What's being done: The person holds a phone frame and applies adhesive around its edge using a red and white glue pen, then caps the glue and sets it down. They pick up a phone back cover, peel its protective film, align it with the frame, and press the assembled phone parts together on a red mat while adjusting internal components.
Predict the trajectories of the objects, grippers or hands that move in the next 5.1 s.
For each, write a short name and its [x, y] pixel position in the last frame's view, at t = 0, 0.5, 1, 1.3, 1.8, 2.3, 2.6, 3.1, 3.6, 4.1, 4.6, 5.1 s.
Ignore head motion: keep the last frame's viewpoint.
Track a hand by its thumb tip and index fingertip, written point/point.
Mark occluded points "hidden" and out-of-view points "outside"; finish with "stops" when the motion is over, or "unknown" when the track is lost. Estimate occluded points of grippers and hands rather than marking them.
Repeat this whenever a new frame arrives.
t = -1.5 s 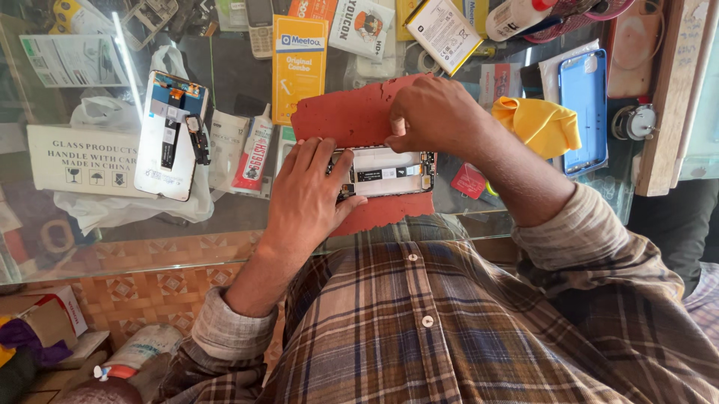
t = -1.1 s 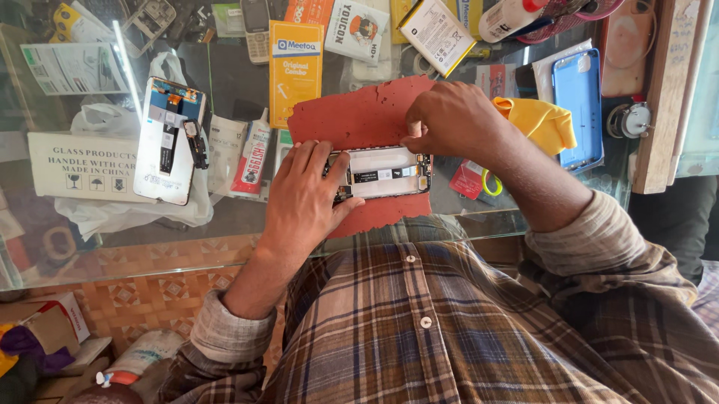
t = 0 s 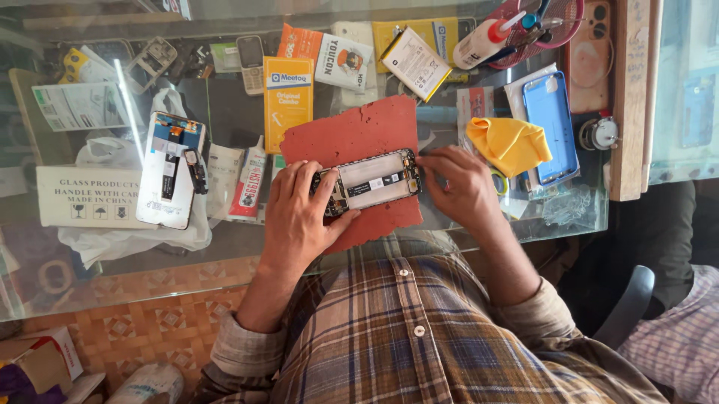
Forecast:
open phone frame with flex cable: [366, 183] [366, 181] [365, 181] [368, 173] stops
left hand: [354, 211]/[333, 173] [356, 216]/[329, 171] [353, 212]/[329, 173] [354, 200]/[331, 162] [349, 192]/[328, 157] stops
right hand: [430, 169]/[422, 159] [424, 168]/[417, 158] [419, 173]/[413, 160] [389, 192]/[382, 167] [452, 161]/[443, 139] [473, 134]/[462, 127] [469, 121]/[462, 113] [387, 155]/[382, 148] [404, 143]/[390, 141] [380, 152]/[373, 146] [379, 146]/[367, 147] [385, 154]/[354, 150]

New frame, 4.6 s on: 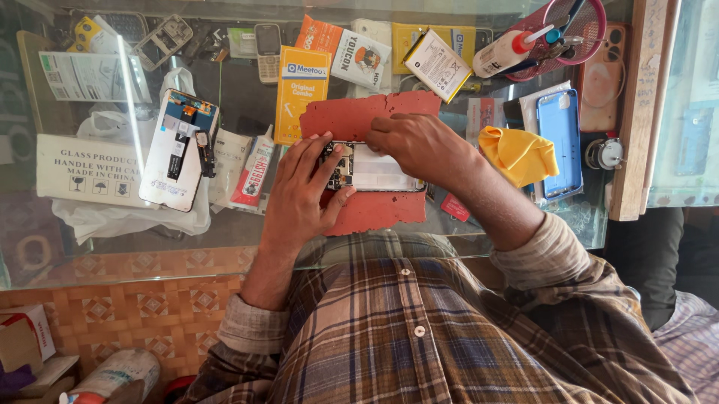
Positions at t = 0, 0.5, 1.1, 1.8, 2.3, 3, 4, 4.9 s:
right hand: [389, 147]/[377, 146] [394, 154]/[363, 148] [388, 150]/[374, 146] [446, 132]/[443, 114] [384, 183]/[387, 178] [385, 182]/[387, 181] [389, 187]/[382, 182] [501, 228]/[513, 225]

